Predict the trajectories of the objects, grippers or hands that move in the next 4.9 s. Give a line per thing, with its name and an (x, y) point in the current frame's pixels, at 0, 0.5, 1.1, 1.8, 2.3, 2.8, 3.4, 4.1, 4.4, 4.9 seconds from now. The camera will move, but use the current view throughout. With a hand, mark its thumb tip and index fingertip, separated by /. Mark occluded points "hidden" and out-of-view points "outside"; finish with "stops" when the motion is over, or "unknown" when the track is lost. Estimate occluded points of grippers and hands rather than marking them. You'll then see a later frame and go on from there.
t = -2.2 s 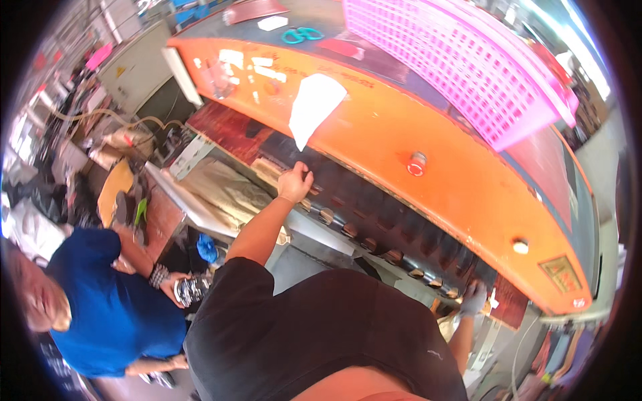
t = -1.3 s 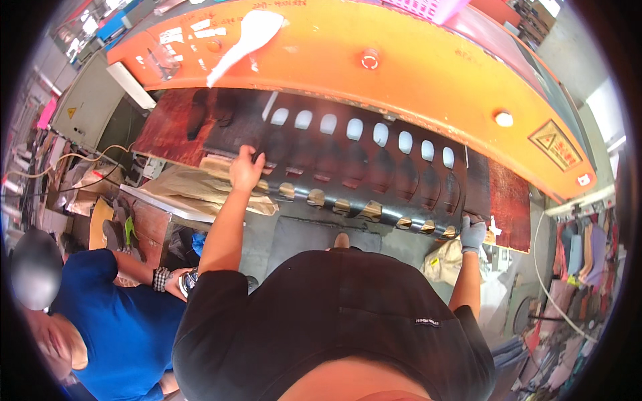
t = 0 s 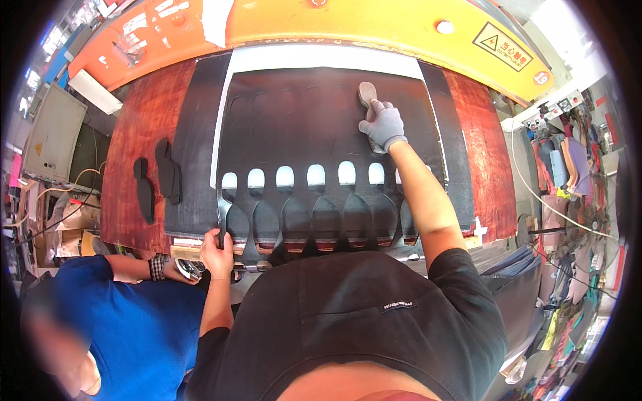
metal insole-shaped cutting die: (373, 115) (373, 110) (373, 110) (373, 110) (373, 110) (373, 110) (353, 134) (383, 135) (384, 140) (370, 118)
black sheet with insole cutouts: (326, 160) (327, 158) (326, 151) (324, 137) (330, 147) (299, 186) (299, 186) (312, 189) (313, 188) (315, 169)
red wooden sliding press table: (140, 130) (140, 130) (128, 155) (132, 147) (133, 155) (114, 204) (131, 151) (131, 151) (131, 151) (130, 143)
left hand: (227, 235)/(218, 232) (225, 230)/(217, 228) (222, 189)/(212, 185) (241, 127)/(230, 124) (242, 147)/(228, 139) (219, 222)/(206, 212) (210, 263)/(199, 257) (222, 265)/(212, 260) (221, 265)/(210, 260) (210, 248)/(200, 244)
right hand: (364, 125)/(375, 103) (432, 155)/(439, 144) (458, 173)/(455, 174) (447, 150)/(449, 149) (447, 156)/(451, 154) (442, 222)/(445, 220) (342, 157)/(357, 128) (376, 158)/(387, 133) (385, 149)/(397, 130) (436, 235)/(440, 232)

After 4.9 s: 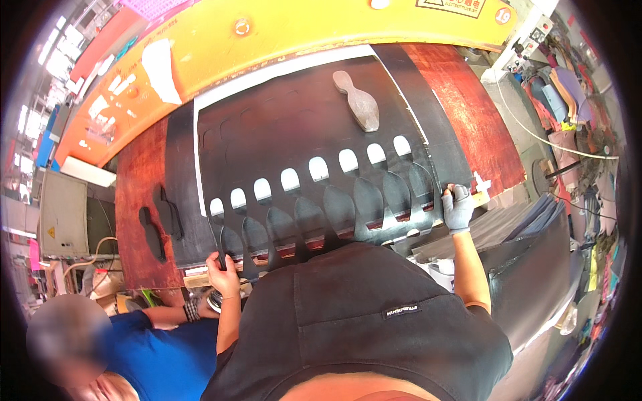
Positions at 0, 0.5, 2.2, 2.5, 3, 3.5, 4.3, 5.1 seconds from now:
metal insole-shaped cutting die: (359, 103) (359, 103) (359, 103) (359, 103) (366, 123) (391, 114) (372, 122) (371, 127)
black sheet with insole cutouts: (311, 160) (307, 154) (273, 178) (305, 180) (307, 194) (317, 195) (310, 194) (327, 190)
red wooden sliding press table: (138, 180) (147, 218) (126, 241) (129, 237) (152, 211) stops
left hand: (229, 257)/(219, 255) (230, 218)/(219, 215) (208, 242)/(197, 239) (229, 262)/(217, 258) (238, 289)/(228, 287) (236, 286)/(228, 284) stops
right hand: (446, 191)/(450, 187) (431, 143)/(430, 145) (415, 189)/(419, 192) (438, 179)/(441, 175) (368, 139)/(370, 122) (393, 133)/(397, 117) (372, 143)/(386, 121) (398, 135)/(395, 121)

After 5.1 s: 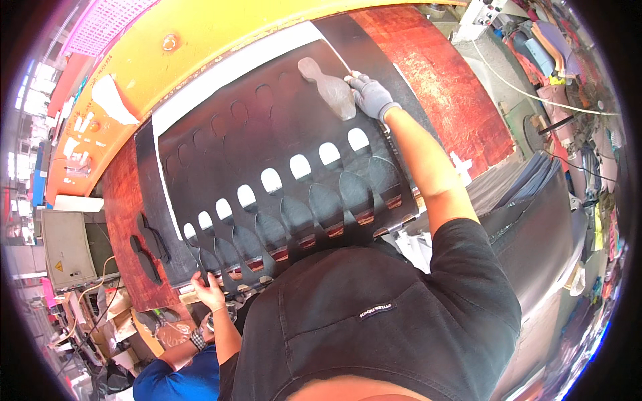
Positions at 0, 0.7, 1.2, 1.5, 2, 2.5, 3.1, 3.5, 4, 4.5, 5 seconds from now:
metal insole-shaped cutting die: (330, 89) (336, 88) (334, 84) (332, 83) (337, 84) (327, 78) (304, 22) stops
black sheet with insole cutouts: (281, 160) (267, 171) (268, 168) (274, 164) (275, 162) (270, 157) (247, 103) (246, 89) (279, 94) (274, 90) (269, 105)
red wooden sliding press table: (120, 206) (120, 206) (120, 206) (120, 206) (120, 206) (120, 206) (99, 167) (113, 188) (125, 172) (132, 174) (114, 211)
left hand: (208, 272)/(200, 271) (212, 272)/(205, 271) (213, 272)/(207, 272) (212, 272)/(205, 271) (213, 271)/(205, 270) (203, 265)/(195, 264) (180, 199)/(173, 199) (178, 154)/(169, 154) (201, 123)/(190, 123) (206, 117)/(195, 116) (211, 177)/(198, 174)
right hand: (353, 91)/(348, 76) (356, 122)/(365, 94) (352, 115)/(362, 92) (336, 84)/(354, 66) (352, 73)/(362, 67) (345, 111)/(358, 92) (400, 105)/(403, 106) (347, 5)/(347, 9) (381, 59)/(383, 60) (382, 52)/(387, 54) (413, 94)/(417, 95)

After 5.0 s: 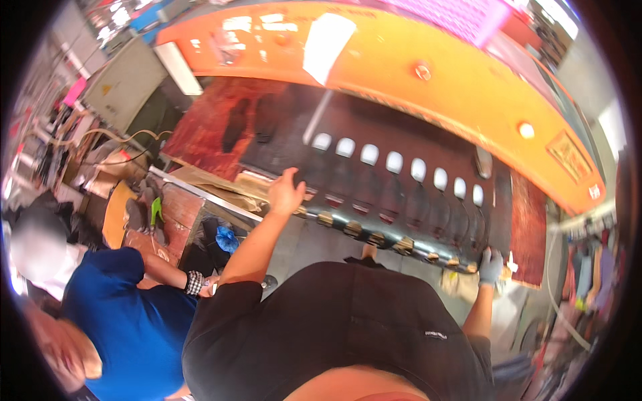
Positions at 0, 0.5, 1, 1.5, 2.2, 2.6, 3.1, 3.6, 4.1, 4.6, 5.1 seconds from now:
metal insole-shaped cutting die: (483, 162) (462, 196) (498, 221) (497, 277) stops
black sheet with insole cutouts: (396, 175) (355, 219) (361, 215) (369, 222) (355, 233) (349, 231) (366, 231) (331, 237) (358, 218) (363, 223) (355, 213)
red wooden sliding press table: (206, 125) (172, 152) stops
bunch of black cut insoles: hidden hidden hidden hidden hidden hidden (279, 212) (320, 79) (293, 214) (307, 187) (325, 211)
left hand: (302, 184)/(294, 170) (240, 251)/(232, 234) (234, 246)/(227, 232) (234, 233)/(224, 217) (239, 241)/(238, 243) (259, 208)/(261, 203) (267, 214)/(277, 210) (241, 223)/(234, 215) (282, 212)/(280, 218) (278, 214)/(281, 209) (304, 248)/(310, 248)
right hand: (488, 249)/(489, 251) (457, 210)/(479, 198) (496, 213)/(495, 209) (465, 260)/(479, 249) (455, 311)/(454, 313) (430, 260)/(441, 241) (275, 220)/(275, 202) (311, 118)/(319, 105) (295, 238)/(292, 213) (306, 191)/(312, 185) (329, 228)/(325, 216)

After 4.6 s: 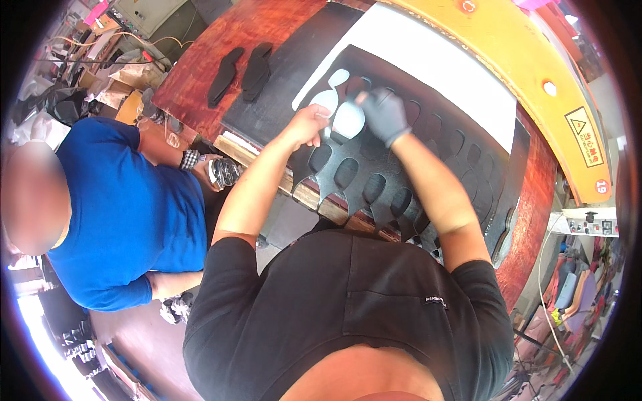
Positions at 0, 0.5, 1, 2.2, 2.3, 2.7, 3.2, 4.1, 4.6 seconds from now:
black sheet with insole cutouts: (406, 145) (403, 133) (404, 142) (410, 146) (391, 156) (407, 157) (403, 151) (407, 152) (410, 150)
bunch of black cut insoles: (363, 98) (377, 124) (397, 107) (482, 82) (494, 94) (442, 172) (463, 118) (449, 162) (520, 136)
left hand: (327, 119)/(329, 116) (349, 154)/(354, 156) (354, 150)/(362, 147) (379, 170)/(384, 172) (384, 182)/(385, 183) (423, 195)/(426, 197) (409, 183)/(413, 186) (435, 165)/(433, 166) (437, 181)/(436, 165)
right hand: (362, 101)/(367, 98) (376, 140)/(376, 129) (392, 110)/(393, 104) (485, 90)/(484, 94) (487, 124)/(489, 124) (441, 187)/(443, 169) (466, 120)/(470, 118) (436, 193)/(449, 168) (510, 148)/(515, 140)

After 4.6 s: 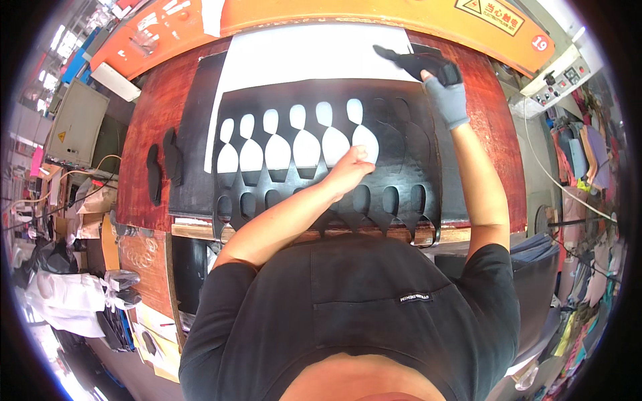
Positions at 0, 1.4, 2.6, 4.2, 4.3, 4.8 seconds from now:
bunch of black cut insoles: (421, 64) (413, 126) (369, 153) (243, 210) (240, 211) (204, 227)
left hand: (368, 160)/(363, 145) (410, 154)/(406, 156) (372, 151)/(373, 142) (246, 201)/(251, 189) (242, 202)/(250, 191) (217, 223)/(224, 217)
right hand: (418, 83)/(419, 71) (416, 155)/(418, 135) (388, 177)/(400, 142) (274, 246)/(259, 211) (270, 249)/(254, 214) (221, 249)/(200, 223)

